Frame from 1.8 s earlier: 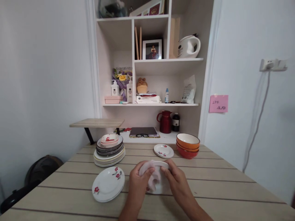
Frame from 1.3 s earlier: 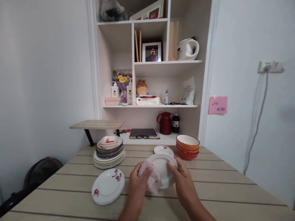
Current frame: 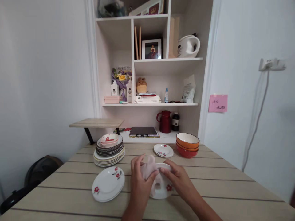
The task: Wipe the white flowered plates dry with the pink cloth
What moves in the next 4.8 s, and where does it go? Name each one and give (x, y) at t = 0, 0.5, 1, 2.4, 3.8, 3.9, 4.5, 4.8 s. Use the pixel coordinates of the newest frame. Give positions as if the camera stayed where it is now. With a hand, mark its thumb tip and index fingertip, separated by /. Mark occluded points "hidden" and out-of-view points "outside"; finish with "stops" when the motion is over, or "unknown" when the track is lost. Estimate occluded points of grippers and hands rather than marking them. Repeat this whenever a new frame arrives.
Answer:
white plate with red flowers: (160, 181) (161, 181) (159, 178) (157, 179) (157, 172) (155, 173) (153, 174) (151, 181)
pale pink cloth: (150, 170) (155, 181) (153, 176) (154, 176) (150, 172) (149, 173) (149, 174) (146, 175)
left hand: (153, 170)/(146, 158) (154, 172)/(154, 165) (156, 169)/(153, 172) (156, 172)/(154, 169) (150, 164)/(148, 162) (149, 164)/(148, 163) (149, 168)/(148, 165) (144, 165)/(140, 159)
right hand: (161, 168)/(164, 174) (161, 169)/(166, 177) (163, 166)/(165, 172) (161, 169)/(164, 176) (166, 162)/(163, 157) (163, 163)/(160, 159) (155, 165)/(154, 166) (151, 167)/(153, 170)

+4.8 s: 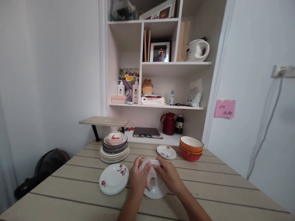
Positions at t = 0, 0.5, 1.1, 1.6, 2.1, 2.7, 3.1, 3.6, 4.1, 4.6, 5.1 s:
white plate with red flowers: (154, 179) (159, 183) (159, 182) (158, 179) (159, 176) (158, 171) (159, 177) (159, 173) (158, 173) (159, 175) (158, 176)
left hand: (149, 163)/(145, 158) (152, 168)/(152, 163) (155, 165)/(153, 166) (152, 163)/(151, 163) (154, 164)/(152, 162) (153, 167)/(153, 164) (156, 168)/(155, 167) (155, 164)/(153, 163) (152, 162)/(149, 162) (156, 168)/(155, 166) (155, 165)/(153, 165)
right hand: (155, 166)/(157, 169) (159, 169)/(160, 171) (161, 167)/(161, 169) (163, 164)/(162, 164) (164, 163)/(162, 164) (162, 166)/(161, 165) (164, 163)/(162, 170) (166, 162)/(164, 166) (167, 162)/(165, 165) (162, 166)/(163, 169) (163, 164)/(165, 169)

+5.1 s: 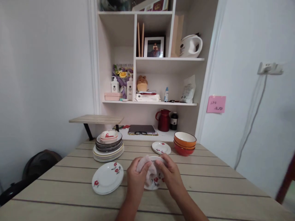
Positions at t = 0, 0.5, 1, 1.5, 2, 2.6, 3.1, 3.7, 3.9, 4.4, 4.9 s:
white plate with red flowers: (152, 173) (154, 166) (154, 171) (154, 174) (154, 175) (153, 171) (155, 169) (153, 168) (152, 169) (154, 172) (154, 169)
left hand: (149, 162)/(147, 162) (147, 159)/(146, 160) (150, 165)/(150, 163) (145, 162)/(136, 152) (149, 163)/(148, 163) (149, 160)/(148, 159) (149, 160)/(148, 159) (148, 163)/(149, 161) (152, 167)/(152, 164) (152, 164)/(150, 164) (149, 161)/(147, 160)
right hand: (157, 160)/(159, 166) (163, 156)/(165, 160) (159, 159)/(157, 155) (156, 161)/(157, 165) (157, 163)/(160, 168) (159, 159)/(159, 162) (161, 157)/(160, 155) (159, 161)/(157, 156) (157, 165)/(153, 163) (156, 162)/(157, 165) (160, 159)/(162, 161)

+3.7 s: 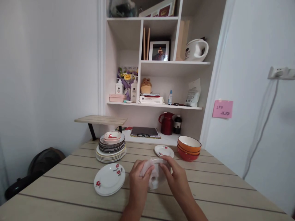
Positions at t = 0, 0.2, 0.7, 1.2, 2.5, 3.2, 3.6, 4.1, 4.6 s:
right hand: (162, 165)/(160, 160) (160, 168)/(156, 166) (159, 166)/(160, 168) (164, 162)/(165, 164) (163, 162)/(161, 166) (161, 164)/(161, 154) (159, 165)/(160, 169) (164, 161)/(164, 161) (161, 164)/(157, 157)

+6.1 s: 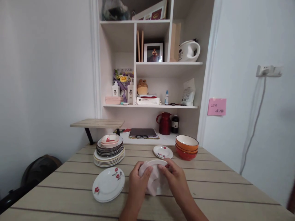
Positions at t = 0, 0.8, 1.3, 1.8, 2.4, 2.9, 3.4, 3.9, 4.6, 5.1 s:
white plate with red flowers: (155, 177) (154, 175) (154, 177) (156, 168) (154, 172) (154, 176) (154, 171) (153, 171) (156, 179) (157, 185)
pale pink cloth: (153, 179) (149, 177) (151, 177) (150, 174) (149, 173) (149, 175) (147, 174) (148, 174) (150, 178) (148, 172)
left hand: (152, 167)/(149, 169) (150, 168)/(149, 168) (153, 169)/(150, 169) (149, 164)/(148, 166) (151, 169)/(149, 168) (151, 169)/(148, 168) (148, 164)/(147, 167) (147, 165)/(146, 168) (151, 170)/(149, 169) (148, 170)/(147, 162)
right hand: (159, 165)/(160, 169) (159, 169)/(157, 163) (157, 169)/(157, 170) (164, 161)/(163, 156) (162, 167)/(160, 165) (158, 169)/(161, 173) (161, 163)/(159, 157) (157, 166)/(159, 158) (157, 168)/(160, 172) (157, 167)/(160, 172)

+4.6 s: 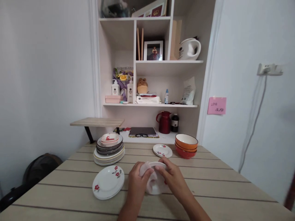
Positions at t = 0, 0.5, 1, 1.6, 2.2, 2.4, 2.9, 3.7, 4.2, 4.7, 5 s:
white plate with red flowers: (155, 177) (156, 182) (157, 183) (154, 179) (156, 171) (155, 170) (154, 171) (152, 168) (154, 175) (156, 168) (153, 169)
pale pink cloth: (150, 176) (148, 170) (153, 181) (151, 177) (150, 176) (148, 175) (149, 172) (146, 174) (150, 176) (150, 176) (147, 175)
left hand: (150, 168)/(149, 167) (147, 168)/(146, 161) (149, 168)/(150, 163) (150, 165)/(147, 168) (150, 164)/(149, 165) (147, 163)/(147, 165) (152, 169)/(150, 167) (146, 162)/(145, 165) (151, 166)/(149, 170) (150, 163)/(149, 164) (147, 163)/(146, 164)
right hand: (156, 166)/(159, 170) (156, 165)/(159, 171) (157, 166)/(159, 170) (156, 165)/(161, 171) (164, 161)/(165, 164) (163, 159)/(162, 161) (160, 165)/(157, 166) (160, 162)/(160, 157) (159, 164)/(158, 164) (164, 160)/(164, 157) (159, 164)/(159, 156)

